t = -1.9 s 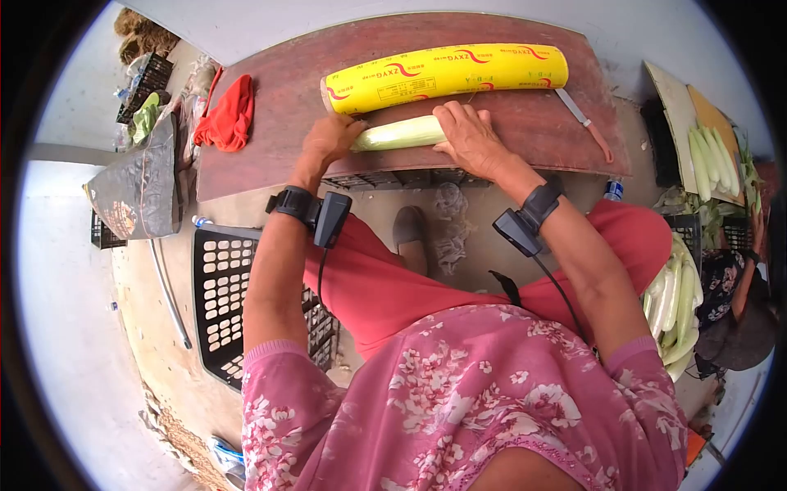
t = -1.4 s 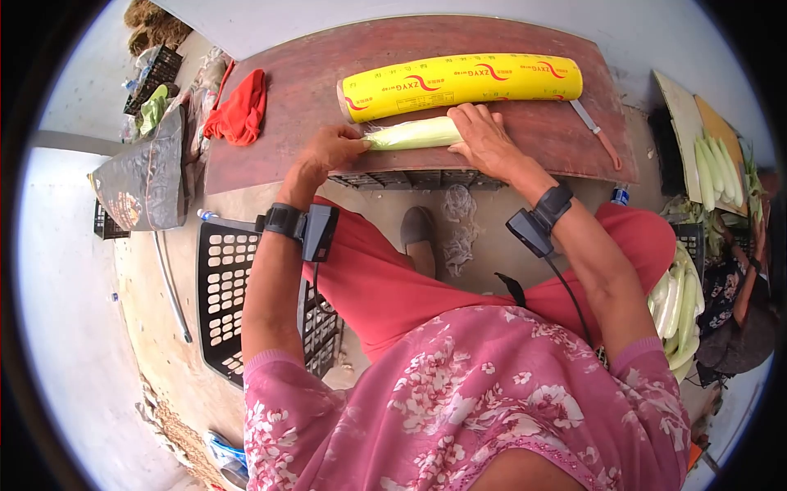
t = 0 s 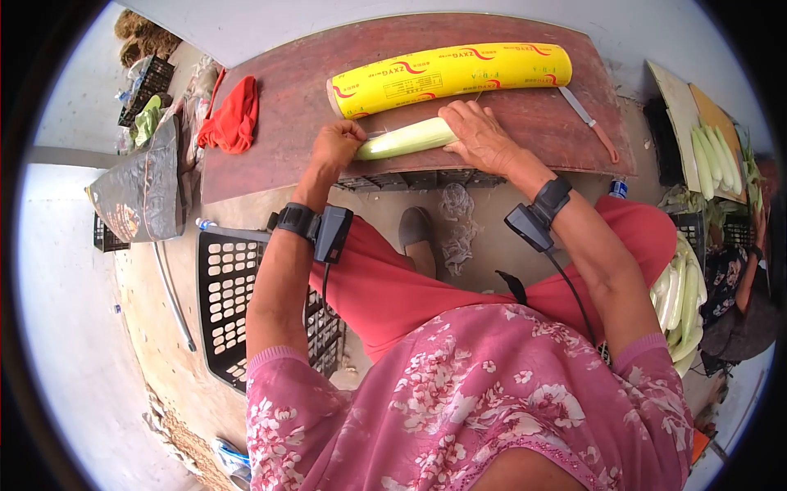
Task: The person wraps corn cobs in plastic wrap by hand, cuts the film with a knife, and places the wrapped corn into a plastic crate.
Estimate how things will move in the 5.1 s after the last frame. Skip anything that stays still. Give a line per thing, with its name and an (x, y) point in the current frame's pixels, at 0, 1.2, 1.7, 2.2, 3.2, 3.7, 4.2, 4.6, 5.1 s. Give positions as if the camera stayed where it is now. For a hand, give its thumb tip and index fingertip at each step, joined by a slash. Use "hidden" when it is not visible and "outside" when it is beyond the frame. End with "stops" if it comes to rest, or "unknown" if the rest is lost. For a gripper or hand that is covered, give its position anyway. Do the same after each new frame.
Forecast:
pale green corn cob: (408, 140) (416, 136) (413, 135) (416, 130) (423, 126) (417, 126) (416, 124) (417, 133) (416, 135)
left hand: (355, 144)/(363, 141) (374, 161)/(359, 146) (365, 170)/(348, 162) (432, 158)/(423, 119) (431, 145)/(423, 111) (429, 144)/(416, 110) (427, 147)/(414, 113) (426, 158)/(410, 122) (417, 157)/(399, 129)
right hand: (451, 147)/(446, 120) (453, 143)/(455, 117) (452, 143)/(451, 117) (450, 141)/(449, 117) (467, 123)/(468, 100) (446, 137)/(444, 112) (444, 141)/(444, 118) (444, 148)/(447, 129) (443, 147)/(446, 129)

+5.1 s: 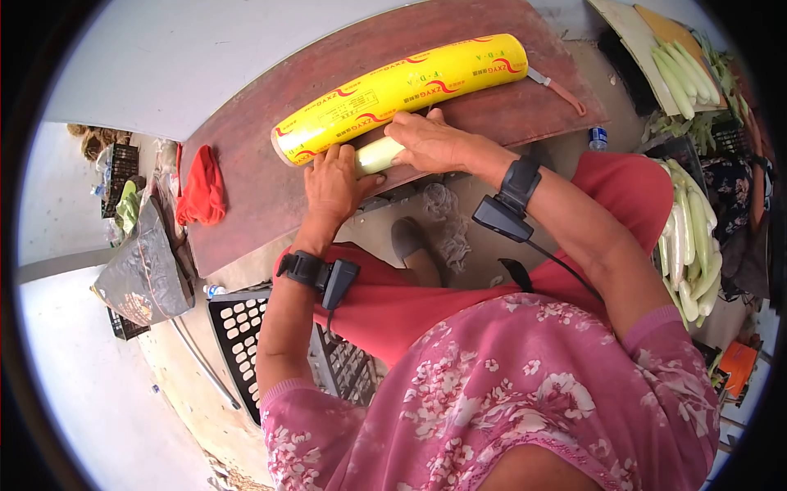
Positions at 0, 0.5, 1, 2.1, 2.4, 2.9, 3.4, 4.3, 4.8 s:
left hand: (378, 179)/(351, 157) (360, 186)/(333, 168) (339, 191)/(327, 169) (323, 191)/(312, 184) (319, 188)/(309, 187) (304, 204)/(296, 196) (410, 171)/(378, 123) (413, 160)/(392, 125) (412, 161)/(393, 126)
right hand: (399, 162)/(396, 142) (401, 160)/(400, 142) (399, 158)/(393, 138) (397, 154)/(397, 142) (395, 154)/(388, 138) (404, 157)/(388, 140) (405, 159)/(391, 133) (409, 101)/(384, 70) (403, 96)/(383, 65)

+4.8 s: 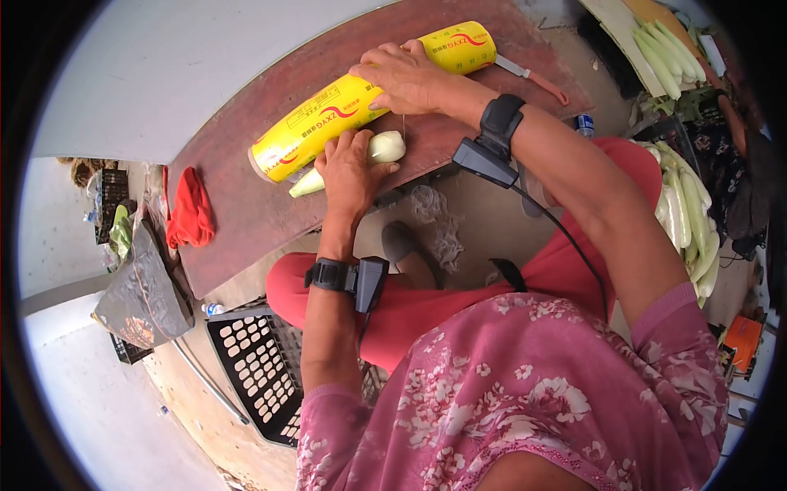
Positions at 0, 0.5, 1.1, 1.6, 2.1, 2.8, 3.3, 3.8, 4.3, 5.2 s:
knife with pink handle: (528, 74) (528, 74) (528, 74) (528, 74) (525, 72) (510, 106) (443, 153) (444, 147) (447, 147) hidden
right hand: (378, 101)/(355, 72) (378, 111)/(354, 71) (367, 100)/(353, 60) (392, 46)/(388, 23) (512, 82)/(525, 71) (520, 127)/(519, 125) (466, 168)/(456, 148) (473, 168)/(457, 145) (476, 170)/(458, 142) (405, 112)/(410, 110)

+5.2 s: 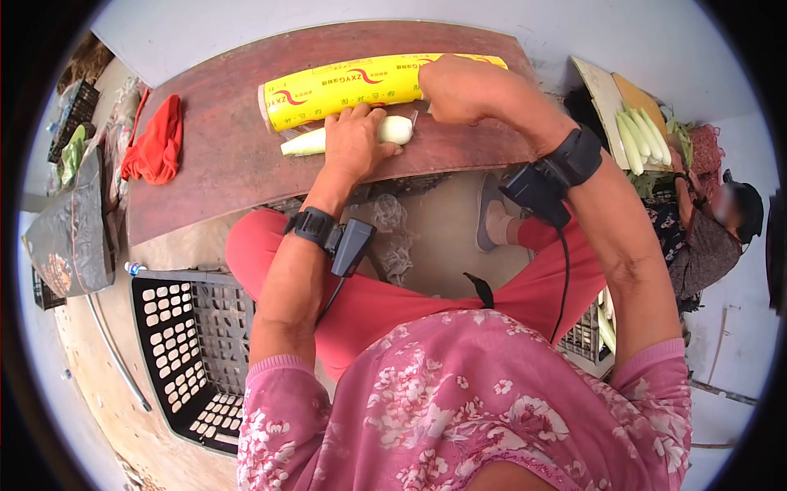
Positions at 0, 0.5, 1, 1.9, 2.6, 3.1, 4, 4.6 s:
knife with pink handle: hidden hidden hidden (453, 127) (442, 91) (402, 52) (396, 42) (369, 103)
left hand: (395, 149)/(383, 115) (396, 148)/(384, 114) (395, 148)/(382, 116) (394, 153)/(384, 121) (393, 159)/(381, 120) (391, 154)/(380, 120) (394, 163)/(379, 130) (391, 164)/(380, 126)
right hand: (448, 108)/(447, 110) (441, 94)/(446, 100) (446, 118)/(444, 117) (480, 152)/(473, 140) (456, 123)/(450, 94) (406, 79)/(416, 60) (402, 59)/(405, 53) (387, 105)/(383, 94)

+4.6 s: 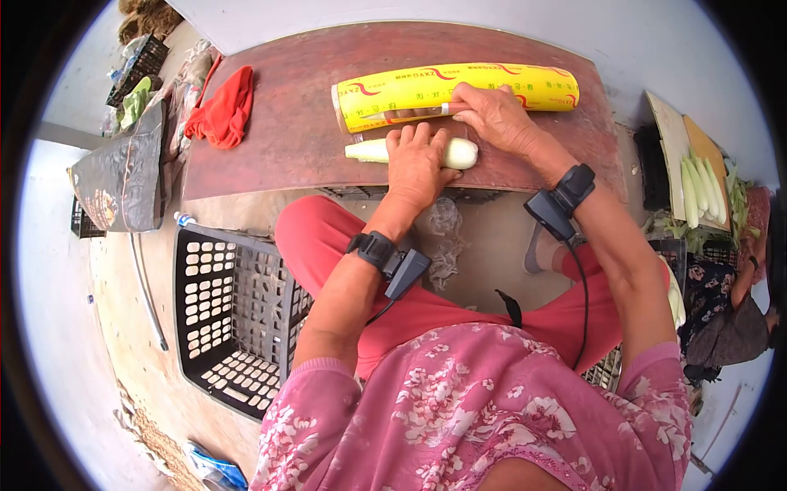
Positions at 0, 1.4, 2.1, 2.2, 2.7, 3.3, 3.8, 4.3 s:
pale green corn cob: (412, 152) (413, 154) (419, 152) (421, 157) (422, 164) (415, 172) (425, 186) (442, 203)
knife with pink handle: (440, 110) (416, 125) (555, 146) (563, 156) (547, 156) (566, 160) stops
left hand: (454, 173)/(448, 134) (453, 176)/(447, 134) (455, 177)/(447, 141) (455, 184)/(448, 146) (460, 193)/(444, 155) (441, 190)/(451, 150) (430, 198)/(439, 169) (409, 206)/(411, 182)
right hand: (458, 115)/(455, 103) (440, 126)/(434, 124) (572, 152)/(571, 150) (577, 161)/(578, 160) (547, 166)/(545, 148) (458, 189)/(459, 162) (455, 216)/(460, 193) (482, 202)/(470, 215)

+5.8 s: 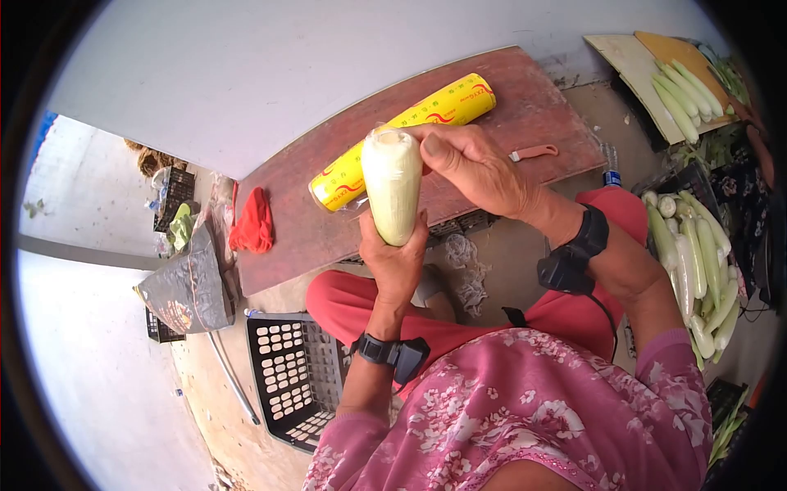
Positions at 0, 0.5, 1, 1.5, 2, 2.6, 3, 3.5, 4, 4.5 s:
pale green corn cob: (392, 190) (408, 193) (407, 203) (423, 209) (452, 215) (452, 212) (446, 215) (449, 219) (458, 229) (452, 230)
left hand: (421, 214)/(392, 204) (413, 222)/(383, 209) (430, 228)/(403, 220) (464, 260)/(446, 239) (478, 268)/(469, 253) (478, 264)/(469, 246) (466, 279)/(473, 251) (471, 277)/(469, 254) (473, 288)/(476, 265) (467, 293)/(474, 265)
right hand: (415, 152)/(392, 140) (411, 160)/(399, 137) (434, 118)/(395, 146) (429, 238)/(381, 132) (420, 148)/(417, 138) (471, 83)/(427, 100) (439, 157)/(421, 135) (462, 164)/(471, 155) (466, 134)/(468, 127) (467, 175)/(468, 165)

